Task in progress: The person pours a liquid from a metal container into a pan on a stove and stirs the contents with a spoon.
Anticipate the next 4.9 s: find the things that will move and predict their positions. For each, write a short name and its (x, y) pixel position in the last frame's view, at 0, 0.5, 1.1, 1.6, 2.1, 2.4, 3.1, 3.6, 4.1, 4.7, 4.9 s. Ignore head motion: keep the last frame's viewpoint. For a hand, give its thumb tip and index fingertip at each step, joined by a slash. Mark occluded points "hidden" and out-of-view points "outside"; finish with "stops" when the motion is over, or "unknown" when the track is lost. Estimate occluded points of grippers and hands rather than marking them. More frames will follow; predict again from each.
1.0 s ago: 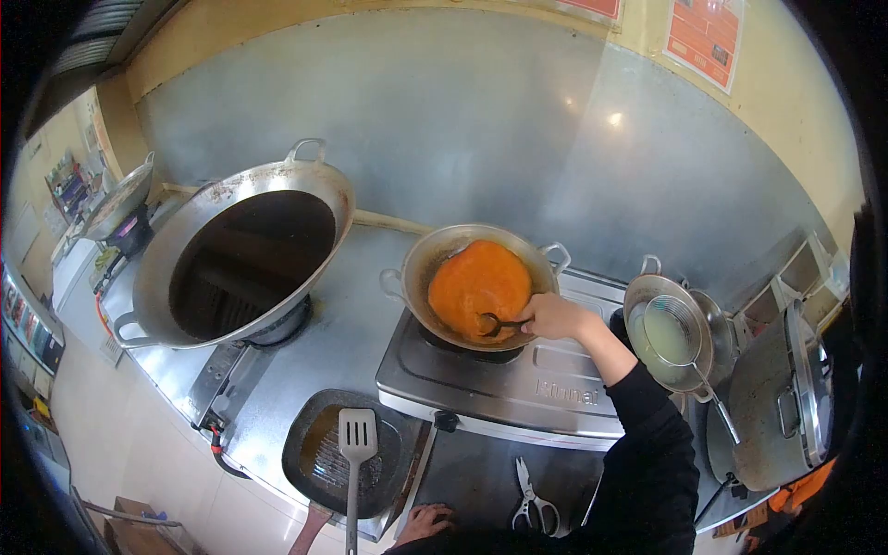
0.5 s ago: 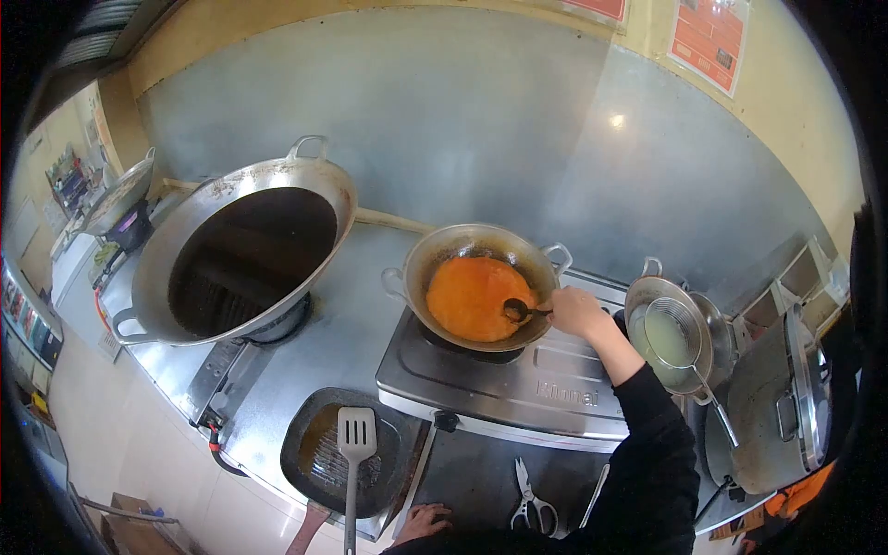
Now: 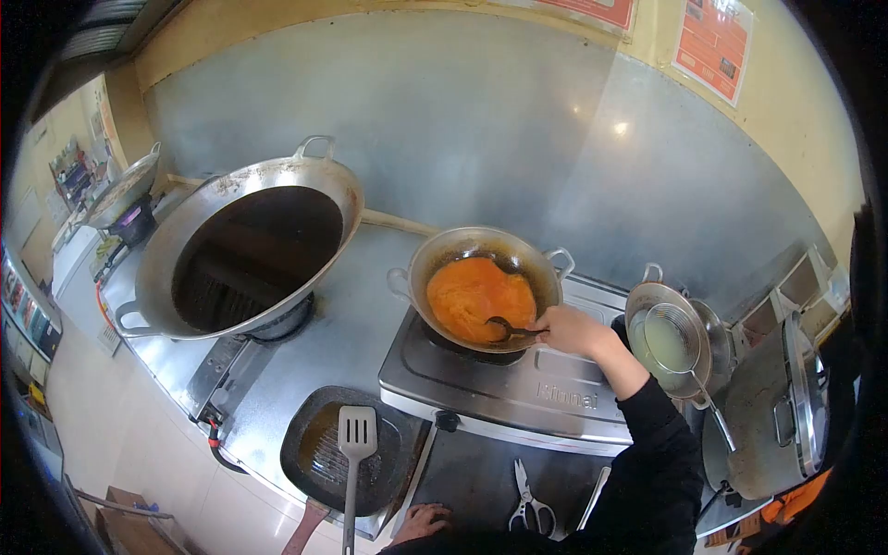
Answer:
small dark ladle spoon: (509, 330) (517, 316) (484, 278) (512, 305) (462, 315) (458, 311) (507, 271) (466, 295) (447, 293) (443, 295) (446, 287)
right hand: (542, 338)/(531, 329) (542, 322)/(537, 320) (504, 290)/(503, 284) (526, 309)/(530, 310) (492, 325)/(486, 320) (487, 323)/(478, 310) (523, 289)/(529, 294) (480, 311)/(481, 303) (474, 312)/(469, 302) (471, 311)/(464, 303) (469, 308)/(463, 297)

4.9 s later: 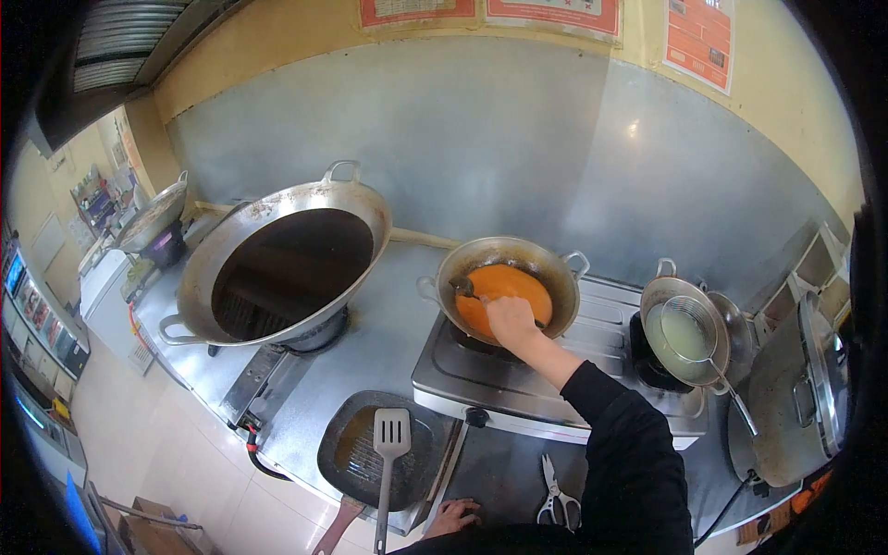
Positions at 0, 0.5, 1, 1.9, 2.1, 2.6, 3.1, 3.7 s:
small dark ladle spoon: (470, 291) (466, 286) (482, 301) (479, 303) (480, 294) (478, 289) (479, 295) (497, 282)
right hand: (492, 309)/(486, 299) (492, 303)/(495, 307) (500, 308)/(504, 314) (500, 311)/(501, 308) (497, 308)/(501, 305) (495, 304)/(498, 311) (493, 310)/(499, 307) (518, 291)/(520, 293)

